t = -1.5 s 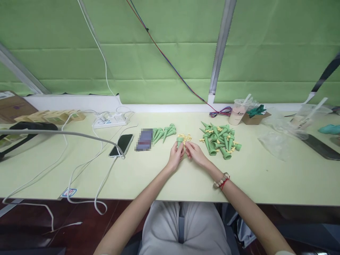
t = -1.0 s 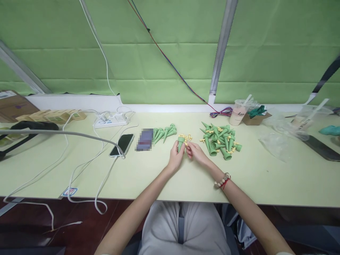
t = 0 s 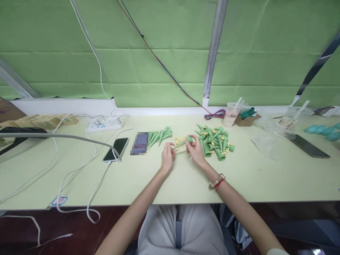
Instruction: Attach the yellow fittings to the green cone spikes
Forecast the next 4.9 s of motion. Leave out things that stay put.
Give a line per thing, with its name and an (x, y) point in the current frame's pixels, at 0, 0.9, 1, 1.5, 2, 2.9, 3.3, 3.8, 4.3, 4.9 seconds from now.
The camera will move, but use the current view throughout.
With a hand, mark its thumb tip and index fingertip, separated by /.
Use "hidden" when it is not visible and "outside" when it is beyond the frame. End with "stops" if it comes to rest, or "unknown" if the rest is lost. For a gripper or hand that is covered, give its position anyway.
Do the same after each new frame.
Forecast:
green cone spike: (185, 142) (186, 142) (187, 140) (220, 128) (220, 132) hidden hidden hidden hidden hidden
right hand: (186, 141)/(188, 138) (185, 146)/(184, 138) (187, 144)/(187, 137) (217, 129)/(223, 126) (218, 133)/(221, 129) (189, 148)/(184, 144) (181, 152)/(178, 145) (183, 148)/(180, 146) (182, 149)/(180, 147) (182, 145)/(181, 146)

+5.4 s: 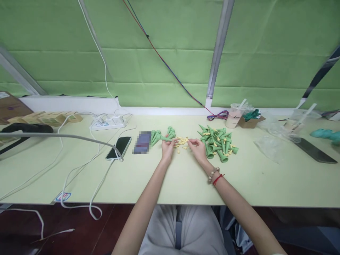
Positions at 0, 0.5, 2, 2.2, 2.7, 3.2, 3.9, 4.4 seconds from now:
green cone spike: (165, 139) (163, 138) (181, 138) (183, 138) (183, 138) (184, 139) stops
left hand: (176, 139)/(171, 134) (173, 141)/(170, 143) (185, 140)/(179, 136) (186, 141)/(182, 137) (186, 142)/(182, 142) (187, 143)/(183, 142) (189, 146)/(183, 143) (188, 142)/(185, 140)

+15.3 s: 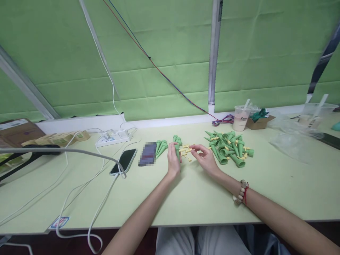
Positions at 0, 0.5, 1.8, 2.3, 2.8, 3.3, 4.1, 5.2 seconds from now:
green cone spike: (177, 149) hidden (183, 151) (181, 150) (182, 151) (182, 152) (185, 153) hidden
right hand: (191, 150)/(188, 148) (191, 150)/(189, 148) (189, 151)/(186, 158) (188, 154)/(187, 152) (188, 155)/(187, 153) (189, 154)/(189, 163) (189, 154)/(192, 165) (189, 153)/(191, 162)

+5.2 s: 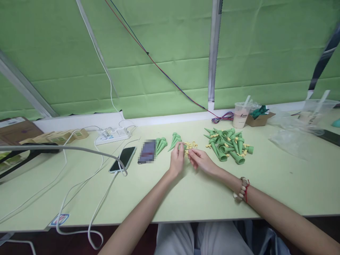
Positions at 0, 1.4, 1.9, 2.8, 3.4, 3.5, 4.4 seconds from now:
green cone spike: hidden (240, 120) (233, 128) hidden hidden hidden hidden
green cone spike: (174, 140) (174, 140) (174, 140) (174, 140) (178, 150) (176, 148) (178, 142)
right hand: (188, 150)/(190, 159) (236, 122)/(241, 113) (230, 131)/(230, 124) (220, 132)/(214, 129) (189, 161)/(182, 154) (188, 161)/(182, 155) (187, 158)/(184, 157)

